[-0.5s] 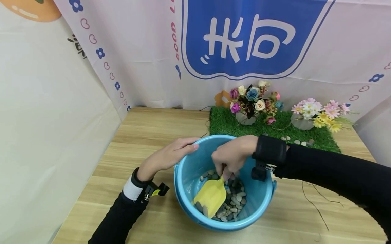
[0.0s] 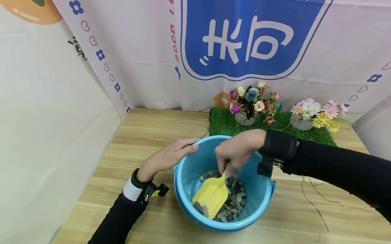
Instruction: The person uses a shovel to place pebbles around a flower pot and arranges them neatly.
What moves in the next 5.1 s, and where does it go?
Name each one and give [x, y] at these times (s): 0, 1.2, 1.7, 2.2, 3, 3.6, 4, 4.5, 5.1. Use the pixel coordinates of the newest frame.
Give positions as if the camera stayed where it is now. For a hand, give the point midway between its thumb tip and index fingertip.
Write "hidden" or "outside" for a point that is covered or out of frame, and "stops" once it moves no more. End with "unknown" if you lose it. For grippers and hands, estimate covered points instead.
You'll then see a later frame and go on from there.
yellow plastic shovel: [212, 195] [216, 190] [225, 179] [241, 158] [268, 130] [259, 140] [256, 140] [254, 141] [252, 138]
small scoopful of gray pebbles: [201, 208] [200, 202] [209, 188] [223, 163] [252, 128] [244, 136] [243, 140] hidden hidden
right hand: [223, 177] [235, 173] [245, 166] [261, 152] [289, 137] [272, 145] [266, 146] [263, 145] [259, 141]

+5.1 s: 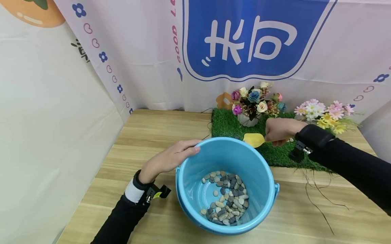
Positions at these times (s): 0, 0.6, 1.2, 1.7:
yellow plastic shovel: [255, 140] [258, 138] [276, 139] [300, 156]
right hand: [262, 143] [267, 140] [286, 150] [304, 165]

